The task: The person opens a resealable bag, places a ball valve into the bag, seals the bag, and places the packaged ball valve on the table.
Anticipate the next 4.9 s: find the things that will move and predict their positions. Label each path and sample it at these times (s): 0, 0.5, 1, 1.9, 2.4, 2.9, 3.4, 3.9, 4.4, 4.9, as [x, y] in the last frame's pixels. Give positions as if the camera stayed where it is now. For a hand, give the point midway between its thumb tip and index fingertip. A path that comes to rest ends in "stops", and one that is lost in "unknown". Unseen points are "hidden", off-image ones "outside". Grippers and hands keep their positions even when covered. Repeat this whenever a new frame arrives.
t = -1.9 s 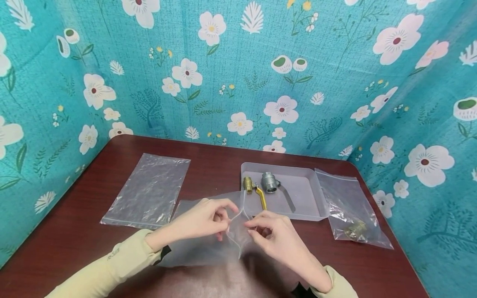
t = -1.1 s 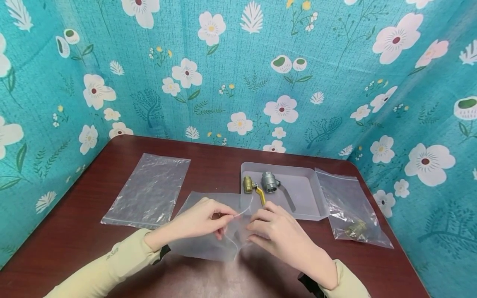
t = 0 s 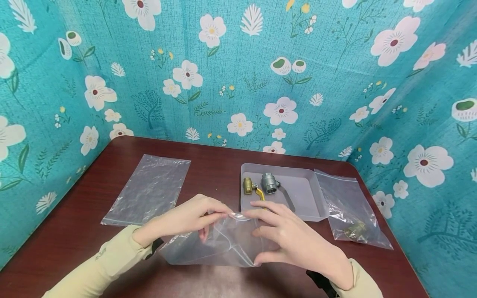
clear resealable plastic bag: [215, 242] [223, 239] [224, 237] [234, 229] [238, 223] [239, 227] [244, 230] stops
left hand: [235, 221] [236, 218] [232, 212] [224, 225] [224, 222] [229, 225] [234, 229] stops
right hand: [258, 253] [252, 248] [248, 248] [249, 239] [256, 228] [272, 208] [285, 181] [279, 181] [280, 185] [275, 186]

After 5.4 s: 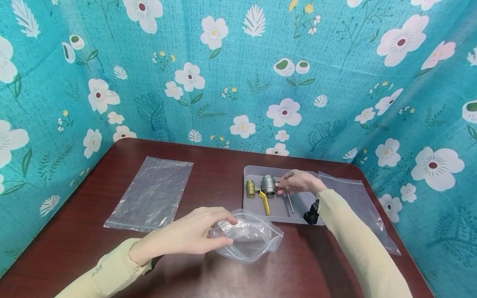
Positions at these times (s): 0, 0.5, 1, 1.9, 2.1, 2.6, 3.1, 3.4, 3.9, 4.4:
clear resealable plastic bag: [246, 237] [246, 243] [244, 233] [241, 227] [240, 230] [240, 247] [242, 246] [242, 248] [242, 242] [238, 240]
silver ball valve with grey handle: [272, 185] [277, 176] [273, 155] [242, 194] [241, 203] [239, 222] [236, 226] [235, 228] [233, 240] [232, 256]
left hand: [238, 234] [238, 237] [237, 226] [235, 218] [236, 219] stops
right hand: [282, 185] [288, 175] [286, 157] [260, 196] [258, 205] [254, 222] [252, 226] [248, 229] [245, 235] [243, 234]

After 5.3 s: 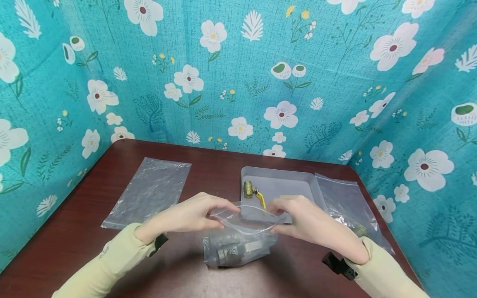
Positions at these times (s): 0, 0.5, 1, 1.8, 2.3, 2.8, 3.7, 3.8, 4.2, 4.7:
left hand: [236, 221] [230, 216] [221, 212] [221, 202] [226, 201] [228, 200] [241, 202] [242, 203] [244, 203] [248, 205]
right hand: [273, 224] [281, 219] [286, 219] [287, 212] [280, 210] [278, 207] [271, 207] [269, 206] [264, 207] [261, 208]

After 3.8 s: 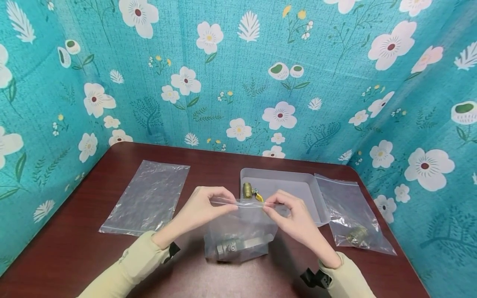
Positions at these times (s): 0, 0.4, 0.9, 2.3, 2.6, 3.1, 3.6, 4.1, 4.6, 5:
silver ball valve with grey handle: [230, 249] [230, 249] [230, 249] [231, 248] [231, 249] [230, 246] [231, 247] [231, 247] [228, 245] [225, 239]
left hand: [241, 206] [242, 206] [246, 208] [242, 210] [234, 209] [229, 204] [230, 207] [230, 209] [225, 208] [227, 203]
right hand: [267, 209] [263, 210] [260, 211] [263, 210] [270, 209] [280, 209] [284, 213] [269, 237] [267, 236] [264, 231]

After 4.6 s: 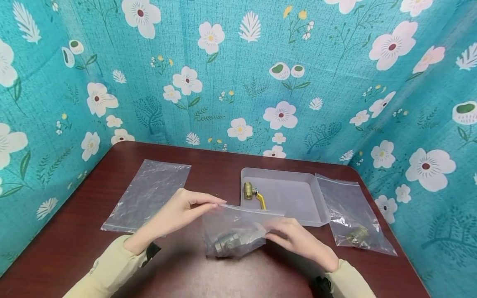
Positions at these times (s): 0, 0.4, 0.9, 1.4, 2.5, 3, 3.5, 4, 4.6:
clear resealable plastic bag: [240, 230] [240, 224] [239, 224] [227, 229] [210, 209] [209, 207] [209, 204] stops
silver ball valve with grey handle: [228, 243] [225, 238] [223, 237] [213, 259] [201, 243] [198, 238] [198, 231] [200, 227] [199, 226]
left hand: [225, 207] [227, 202] [226, 199] [215, 196] [197, 162] [201, 163] [204, 160] [205, 163] [198, 159]
right hand: [267, 235] [264, 230] [260, 232] [248, 236] [237, 227] [235, 239] [234, 241] [238, 238] [239, 237]

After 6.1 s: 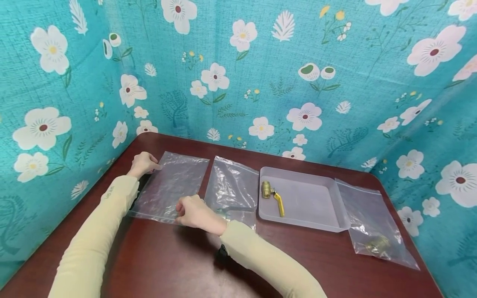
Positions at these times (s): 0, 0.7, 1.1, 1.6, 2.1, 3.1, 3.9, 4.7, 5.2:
clear resealable plastic bag: [170, 188] [170, 187] [171, 187] [175, 182] [181, 180] [200, 233] [238, 234] [242, 242] [241, 245]
left hand: [162, 166] [161, 169] [161, 170] [162, 170] [181, 186] [226, 215] [265, 213] [269, 220] [268, 224]
right hand: [181, 217] [185, 220] [186, 220] [191, 208] [198, 193] [235, 200] [268, 210] [268, 221] [271, 223]

